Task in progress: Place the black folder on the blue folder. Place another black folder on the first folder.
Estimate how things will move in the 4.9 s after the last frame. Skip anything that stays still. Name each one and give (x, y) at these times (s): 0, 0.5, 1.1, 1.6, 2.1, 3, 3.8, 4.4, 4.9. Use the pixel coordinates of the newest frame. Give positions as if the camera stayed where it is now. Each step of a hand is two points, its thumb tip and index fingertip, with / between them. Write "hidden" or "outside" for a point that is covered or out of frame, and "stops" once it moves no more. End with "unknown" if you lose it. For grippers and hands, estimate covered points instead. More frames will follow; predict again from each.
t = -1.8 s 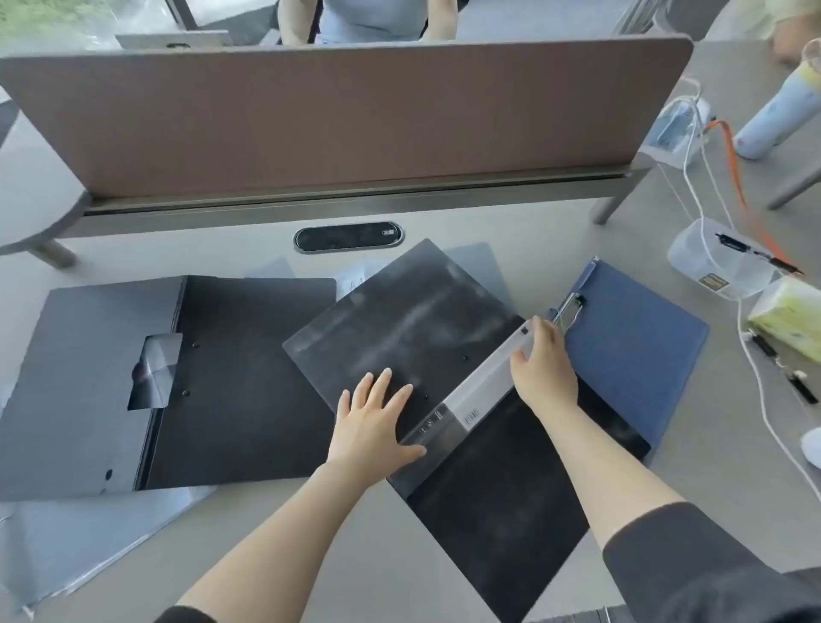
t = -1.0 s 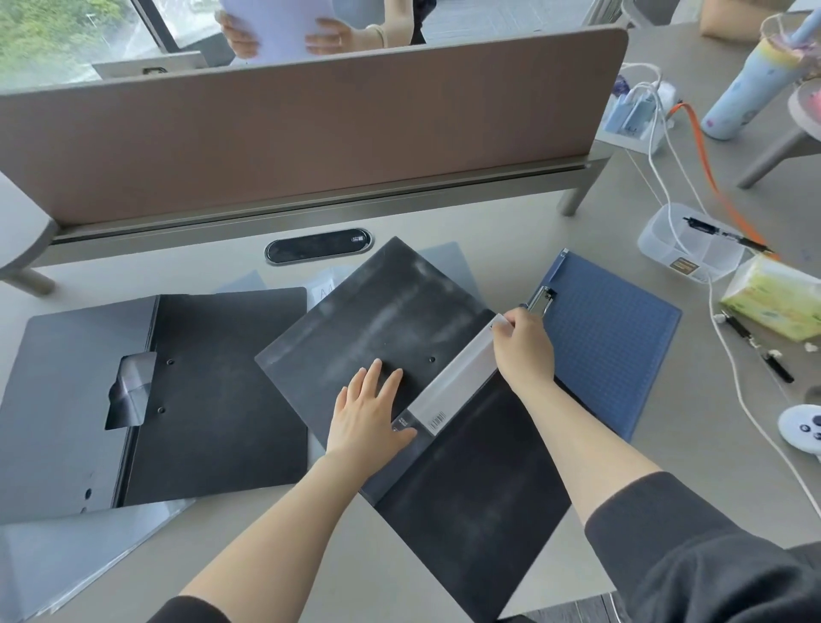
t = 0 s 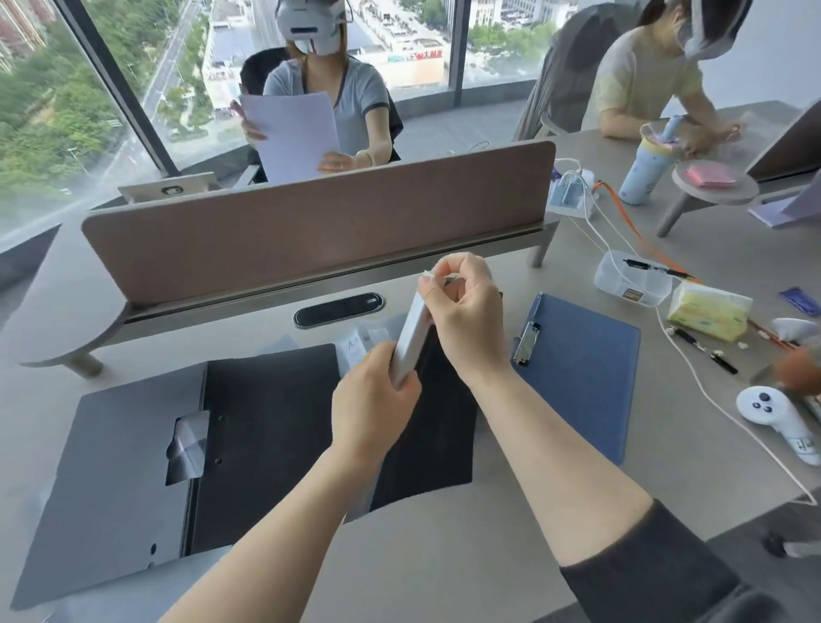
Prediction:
black folder with gray spine label: (421, 417) (370, 325) (458, 352) (546, 361) (560, 376) (575, 397) (579, 400) (593, 385) (593, 385)
left hand: (404, 372)/(394, 378) (321, 300)/(320, 299) (408, 303)/(417, 304) (499, 331)/(513, 329) (520, 340)/(526, 336) (537, 370)/(534, 365) (544, 374)/(529, 375) (438, 386)/(436, 380) (315, 469)/(293, 440)
right hand: (425, 275)/(432, 276) (446, 327)/(478, 298) (544, 348)/(532, 354) (630, 365)/(632, 364) (635, 380)/(624, 373) (650, 396)/(651, 390) (636, 382)/(641, 369) (516, 369)/(510, 353) (380, 442)/(375, 424)

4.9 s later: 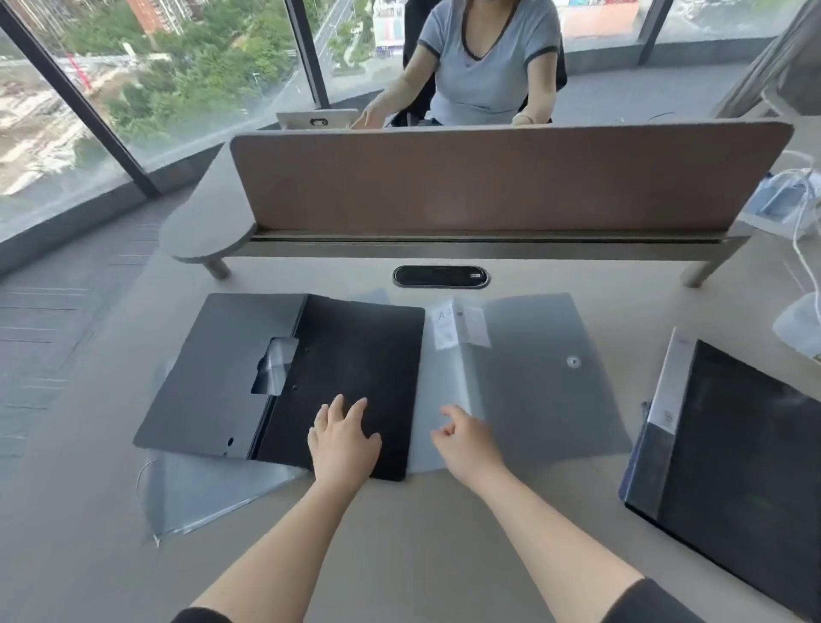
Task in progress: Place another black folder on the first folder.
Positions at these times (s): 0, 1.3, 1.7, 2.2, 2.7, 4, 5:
plain black folder with spine cutout: (293, 379) (288, 382) (331, 340) (344, 299) (368, 319) (708, 432) (731, 461)
left hand: (372, 431)/(359, 396) (326, 432)/(325, 410) (260, 371)/(237, 358) (261, 337)/(263, 317) (307, 362)/(313, 333) (632, 410)/(639, 418) (668, 436)/(655, 429)
right hand: (441, 430)/(441, 409) (396, 417)/(392, 411) (408, 380)/(395, 371) (423, 357)/(408, 335) (458, 358)/(446, 337) (807, 512)/(793, 493) (813, 530)/(809, 527)

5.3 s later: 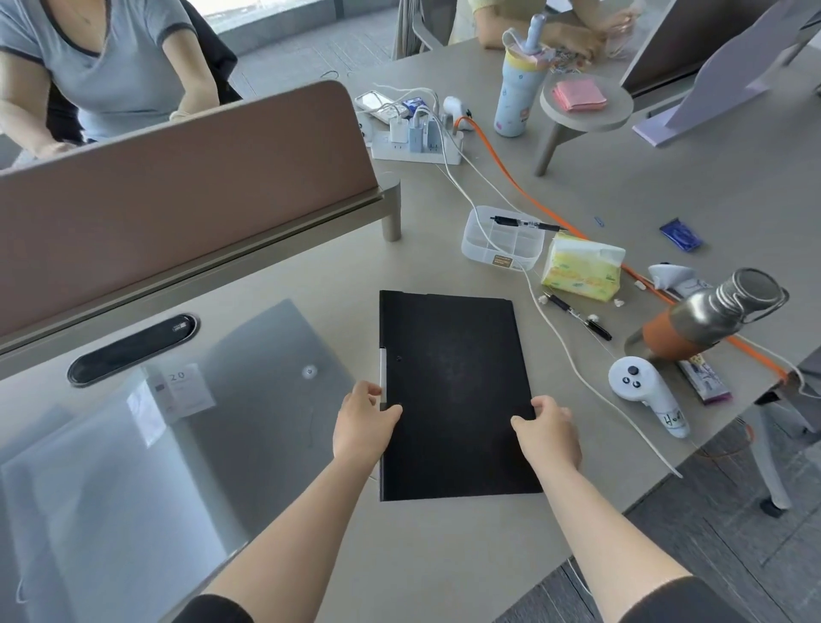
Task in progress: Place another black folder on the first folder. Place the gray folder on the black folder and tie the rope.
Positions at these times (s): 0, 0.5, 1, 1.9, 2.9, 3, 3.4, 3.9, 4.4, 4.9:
plain black folder with spine cutout: (454, 394) (454, 397) (452, 403) (455, 376) stops
translucent gray folder with string tie: (192, 456) (192, 456) (192, 456) (192, 456) (173, 476) (171, 478) (147, 490) (49, 482) outside (92, 556)
left hand: (397, 403)/(379, 391) (395, 405)/(378, 397) (397, 416)/(377, 408) (239, 467)/(219, 440) (213, 507)/(155, 490) (206, 510)/(150, 494) (172, 519)/(120, 508) (6, 525)/outside outside (33, 586)/(56, 550)
right hand: (518, 417)/(532, 405) (524, 416)/(531, 403) (523, 408)/(528, 393) (322, 406)/(326, 370) (328, 395)/(339, 393) (326, 397)/(338, 396) (305, 401)/(287, 388) (234, 405)/(207, 390) (167, 423)/(137, 419) (245, 467)/(242, 447)

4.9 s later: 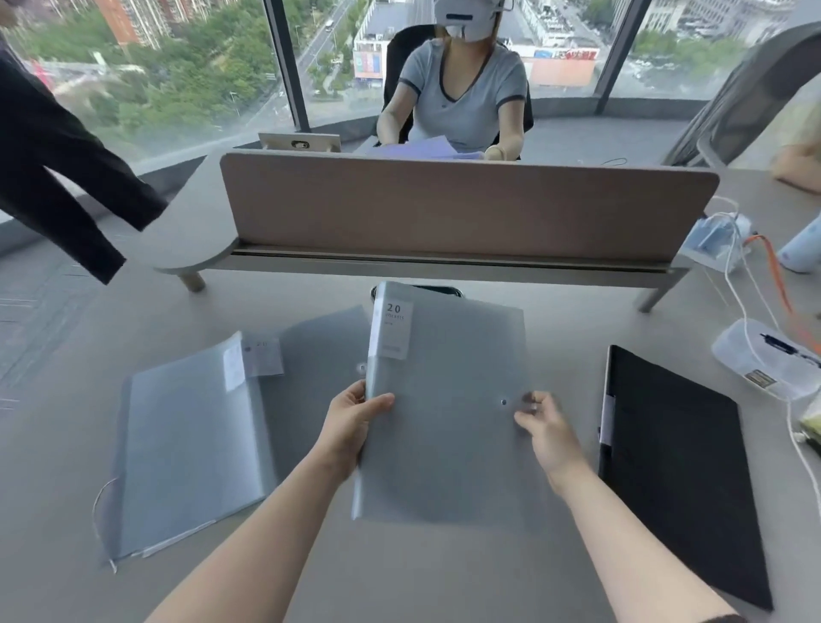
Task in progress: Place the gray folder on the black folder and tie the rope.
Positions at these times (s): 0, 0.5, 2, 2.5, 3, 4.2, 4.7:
translucent gray folder with string tie: (446, 409) (430, 449) (420, 463) (419, 462) (419, 463) (424, 464) (485, 419)
left hand: (396, 406)/(396, 395) (387, 441)/(383, 439) (437, 474)/(437, 423) (437, 472)/(436, 423) (437, 473)/(437, 423) (372, 437)/(357, 443) (442, 383)/(430, 384)
right hand: (517, 417)/(518, 402) (503, 473)/(488, 460) (456, 429)/(456, 434) (479, 467)/(483, 481) (468, 422)/(468, 432) (490, 464)/(493, 467) (573, 423)/(586, 438)

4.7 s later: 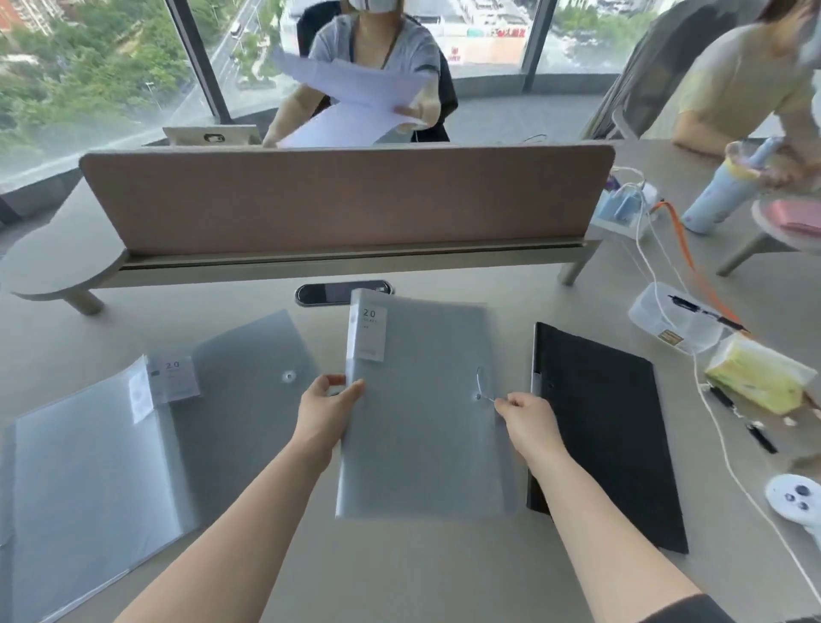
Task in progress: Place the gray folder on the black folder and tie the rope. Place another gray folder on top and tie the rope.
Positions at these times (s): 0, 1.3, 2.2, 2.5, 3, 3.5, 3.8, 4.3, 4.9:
translucent gray folder with string tie: (423, 409) (598, 434) (599, 424) stops
translucent gray folder with string tie: (160, 456) (160, 456) (160, 456) (160, 456) (210, 452) (218, 449) (218, 448) (274, 346) (334, 376)
left hand: (363, 383)/(353, 385) (549, 405)/(536, 391) (432, 400)/(426, 396) (310, 442)/(294, 422) (220, 476)/(171, 446) (209, 477)/(167, 450) (199, 472)/(160, 454) (147, 404)/(154, 399) (256, 420)/(260, 399)
right hand: (500, 405)/(511, 418) (658, 451)/(661, 443) (535, 378)/(521, 375) (403, 408)/(396, 395) (325, 420)/(337, 410) (320, 405)/(327, 404) (320, 395)/(301, 385) (329, 367)/(313, 355) (401, 393)/(390, 390)

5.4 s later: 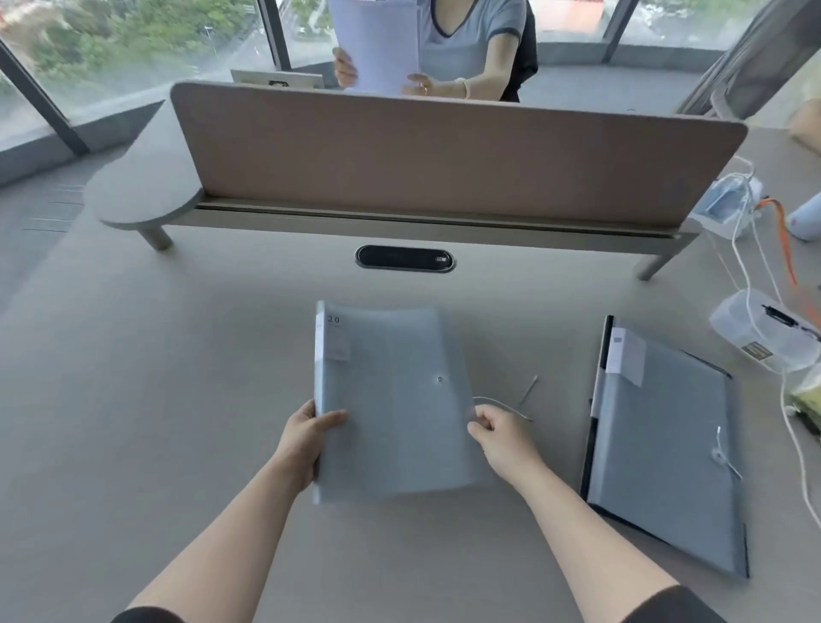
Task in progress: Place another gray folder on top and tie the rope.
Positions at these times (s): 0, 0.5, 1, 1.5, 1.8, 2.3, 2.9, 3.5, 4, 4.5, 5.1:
translucent gray folder with string tie: (395, 405) (379, 405) (377, 401) (376, 399) (376, 400) (375, 399) (376, 400) (377, 402) (378, 410) (448, 387) (673, 415)
left hand: (351, 422)/(348, 407) (334, 425)/(328, 421) (335, 421)/(305, 390) (401, 432)/(401, 382) (400, 432)/(400, 381) (399, 430)/(399, 382) (399, 430)/(400, 381) (359, 405)/(346, 369) (327, 399)/(317, 416) (382, 366)/(376, 371) (587, 381)/(588, 375)
right hand: (472, 429)/(461, 428) (475, 414)/(472, 391) (474, 405)/(475, 417) (453, 389)/(448, 400) (433, 371)/(432, 382) (416, 394)/(417, 402) (443, 372)/(441, 383) (462, 384)/(462, 390) (449, 421)/(451, 427) (523, 393)/(531, 402) (732, 436)/(725, 445)

